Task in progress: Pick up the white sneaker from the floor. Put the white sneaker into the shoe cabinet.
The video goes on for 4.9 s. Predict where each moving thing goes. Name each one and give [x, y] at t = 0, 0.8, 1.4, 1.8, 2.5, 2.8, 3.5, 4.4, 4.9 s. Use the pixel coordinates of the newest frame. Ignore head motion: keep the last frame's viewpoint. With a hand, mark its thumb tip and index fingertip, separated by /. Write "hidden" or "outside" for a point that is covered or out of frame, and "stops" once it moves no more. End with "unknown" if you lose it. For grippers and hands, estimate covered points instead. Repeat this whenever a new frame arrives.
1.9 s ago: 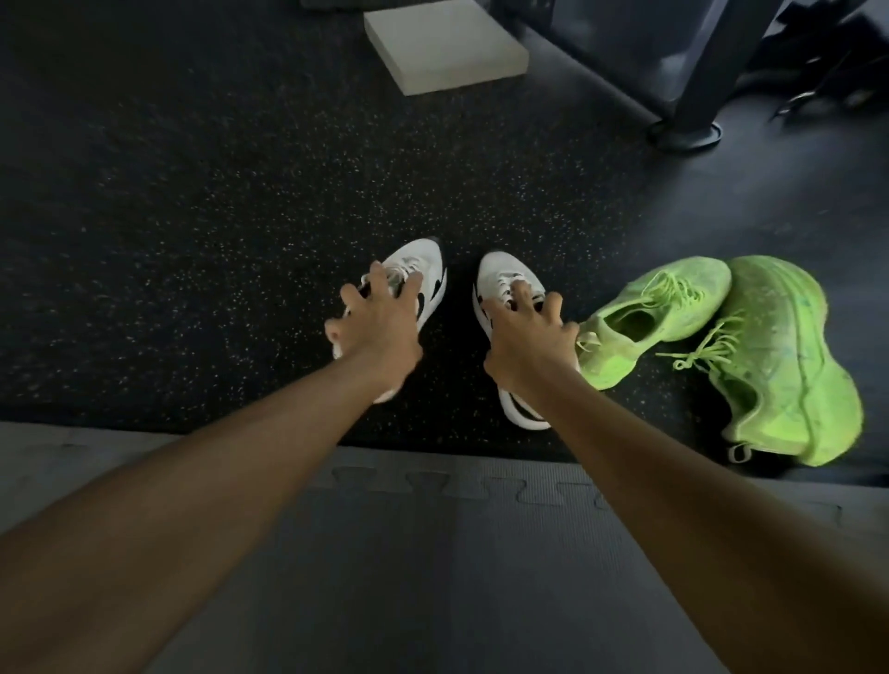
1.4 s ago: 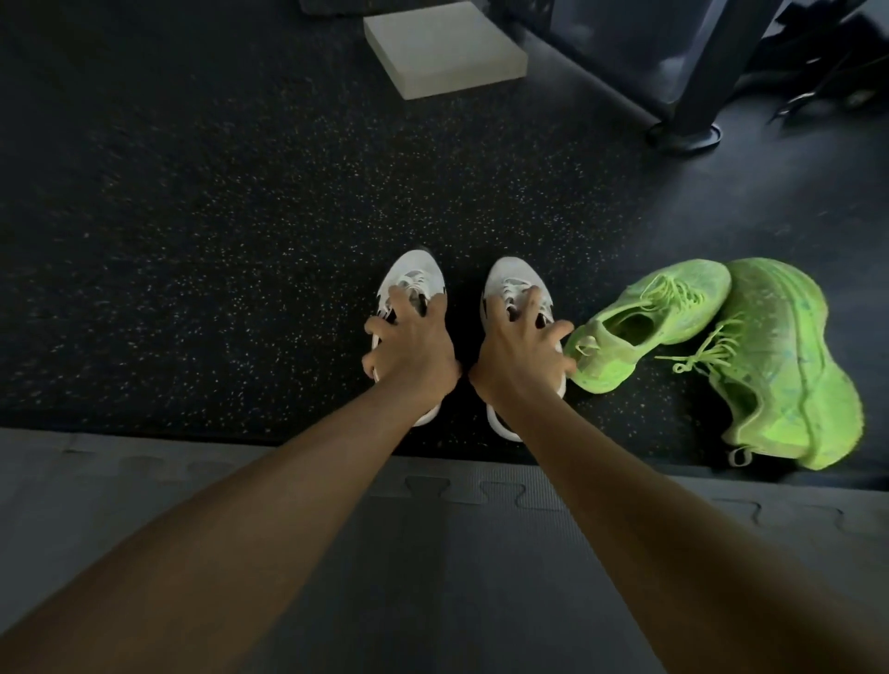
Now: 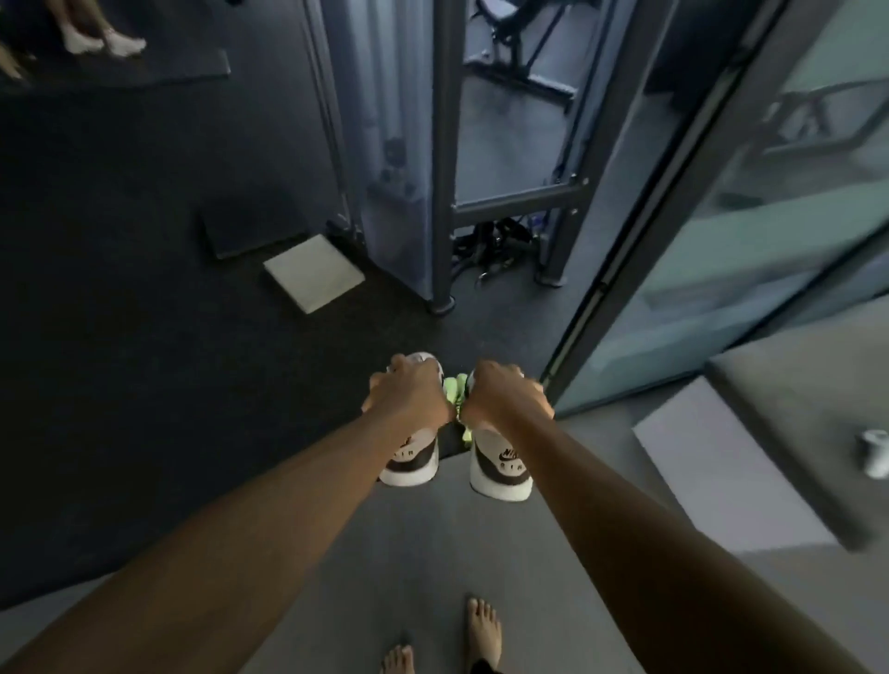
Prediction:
white sneaker with black trim: [411, 420] outside outside outside outside outside outside outside outside
white sneaker with black trim: [497, 434] outside outside outside outside outside outside outside outside
left hand: [449, 410]/[433, 371] outside outside outside outside outside outside outside outside
right hand: [470, 415]/[484, 384] outside outside outside outside outside outside outside outside

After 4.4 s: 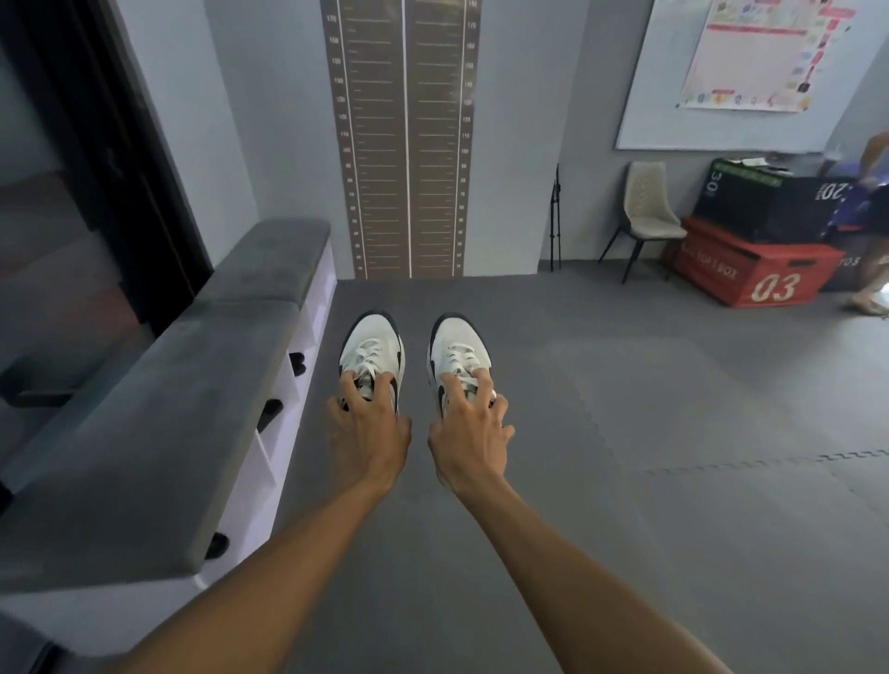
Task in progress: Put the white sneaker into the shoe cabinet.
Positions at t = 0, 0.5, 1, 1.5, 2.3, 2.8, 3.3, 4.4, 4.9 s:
white sneaker with black trim: [371, 391] [395, 271] [397, 213] [399, 192] [351, 182] [350, 210] [353, 245] [296, 326] [298, 326]
white sneaker with black trim: [461, 393] [459, 273] [438, 221] [427, 196] [371, 176] [357, 203] [356, 236] [303, 316] [300, 320]
left hand: [400, 422]/[385, 388] [410, 288]/[404, 270] [407, 227]/[402, 215] [406, 200]/[403, 191] [356, 184]/[350, 180] [348, 205]/[342, 207] [352, 240]/[344, 243] [299, 322]/[288, 322] [297, 319]/[291, 323]
right hand: [448, 420]/[449, 379] [452, 282]/[451, 261] [434, 230]/[432, 217] [422, 199]/[423, 189] [367, 177]/[363, 172] [350, 201]/[345, 202] [352, 236]/[345, 238] [302, 315]/[293, 315] [297, 319]/[290, 320]

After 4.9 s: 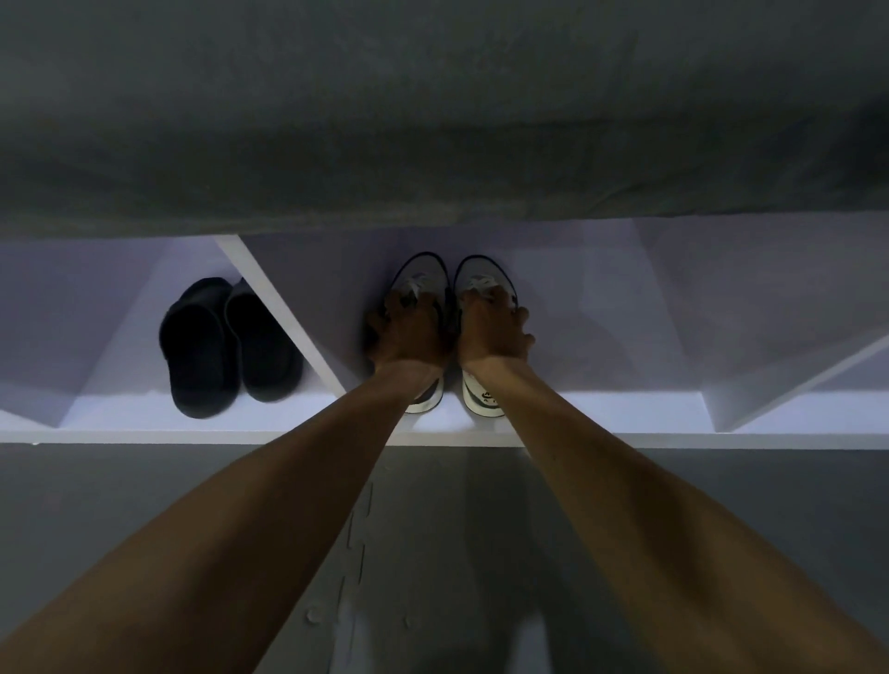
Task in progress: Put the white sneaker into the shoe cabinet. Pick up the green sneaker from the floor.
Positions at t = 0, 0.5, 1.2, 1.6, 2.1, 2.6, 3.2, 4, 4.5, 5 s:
white sneaker with black trim: [418, 333] [417, 336] [416, 336] [402, 353] hidden hidden hidden hidden hidden hidden
white sneaker with black trim: [486, 335] [482, 337] [479, 337] [475, 349] hidden hidden hidden hidden hidden hidden
left hand: [449, 319]/[432, 303] [443, 323]/[439, 302] [445, 320]/[441, 293] [457, 373]/[461, 308] unknown
right hand: [466, 316]/[469, 294] [451, 335]/[451, 311] [439, 345]/[455, 293] [454, 361]/[480, 322] unknown

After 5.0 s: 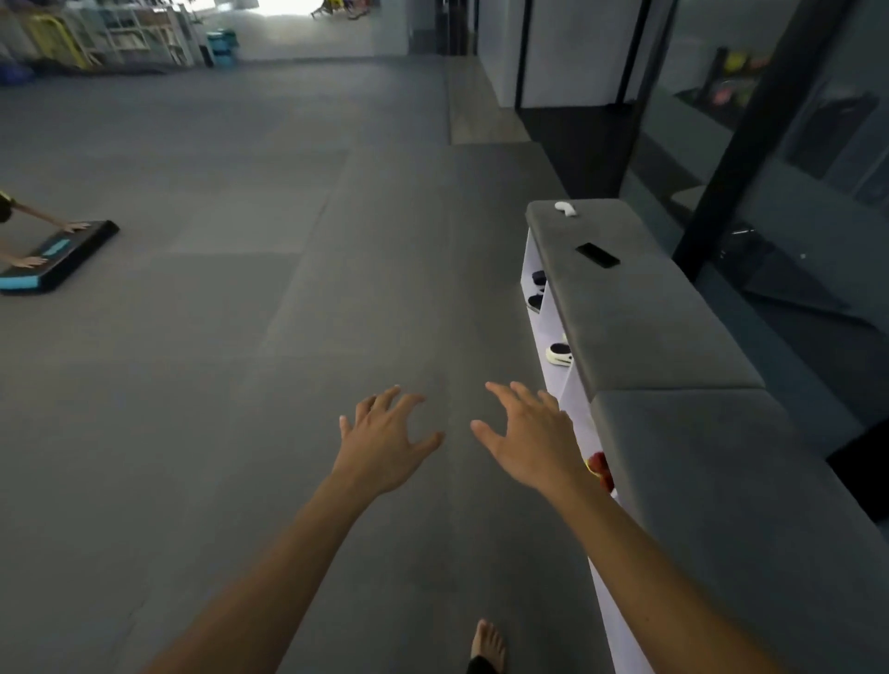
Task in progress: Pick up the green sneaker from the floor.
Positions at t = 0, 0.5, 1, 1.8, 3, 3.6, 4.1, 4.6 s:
left hand: [441, 421]/[422, 385] [431, 216]/[422, 210] [463, 141]/[459, 145] [505, 86]/[506, 84] [603, 67]/[610, 68] [617, 148]/[628, 145] [597, 216]/[612, 211] [599, 215]/[609, 209]
right hand: [473, 407]/[488, 370] [451, 207]/[458, 203] [478, 140]/[482, 141] [515, 84]/[522, 85] [607, 65]/[616, 65] [620, 142]/[632, 136] [598, 220]/[608, 219] [602, 225]/[612, 223]

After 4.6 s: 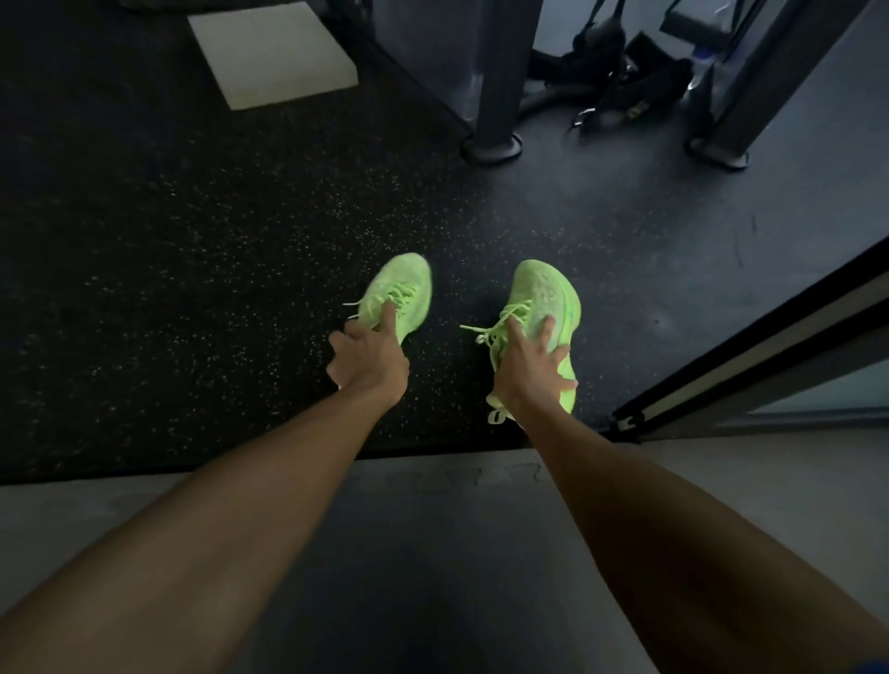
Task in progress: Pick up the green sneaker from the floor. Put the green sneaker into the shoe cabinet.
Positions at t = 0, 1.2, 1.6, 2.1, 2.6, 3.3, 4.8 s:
neon green sneaker: [388, 317] [387, 347] [384, 348] [361, 284] outside hidden hidden
neon green sneaker: [538, 341] [454, 354] [456, 354] [457, 303] outside hidden hidden
left hand: [403, 360]/[382, 303] [421, 379]/[408, 322] [419, 385]/[406, 328] [395, 344]/[385, 279] outside unknown
right hand: [513, 370]/[507, 321] [432, 390]/[432, 332] [437, 390]/[441, 325] [441, 354]/[438, 275] outside unknown

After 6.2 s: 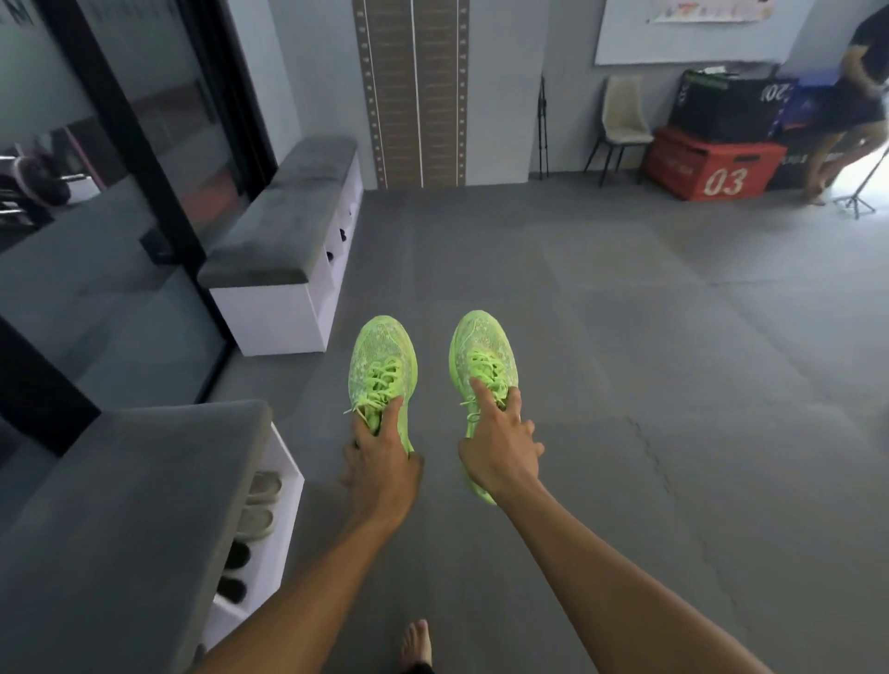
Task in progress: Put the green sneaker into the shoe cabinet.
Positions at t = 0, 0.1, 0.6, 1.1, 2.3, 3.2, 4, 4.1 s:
neon green sneaker: [382, 399] [384, 338] [398, 218] [391, 156] [400, 91] [377, 89] [377, 114] [380, 122]
neon green sneaker: [485, 402] [469, 336] [452, 214] [429, 159] [418, 92] [390, 81] [380, 105] [382, 112]
left hand: [412, 443]/[398, 387] [409, 385]/[396, 337] [413, 242]/[405, 213] [404, 175]/[397, 155] [406, 102]/[403, 90] [382, 93]/[377, 87] [381, 111]/[372, 114] [383, 119]/[375, 123]
right hand: [476, 434]/[473, 368] [462, 374]/[461, 321] [448, 231]/[445, 201] [425, 171]/[425, 153] [414, 98]/[417, 88] [390, 85]/[387, 79] [380, 106]/[377, 107] [381, 115]/[379, 112]

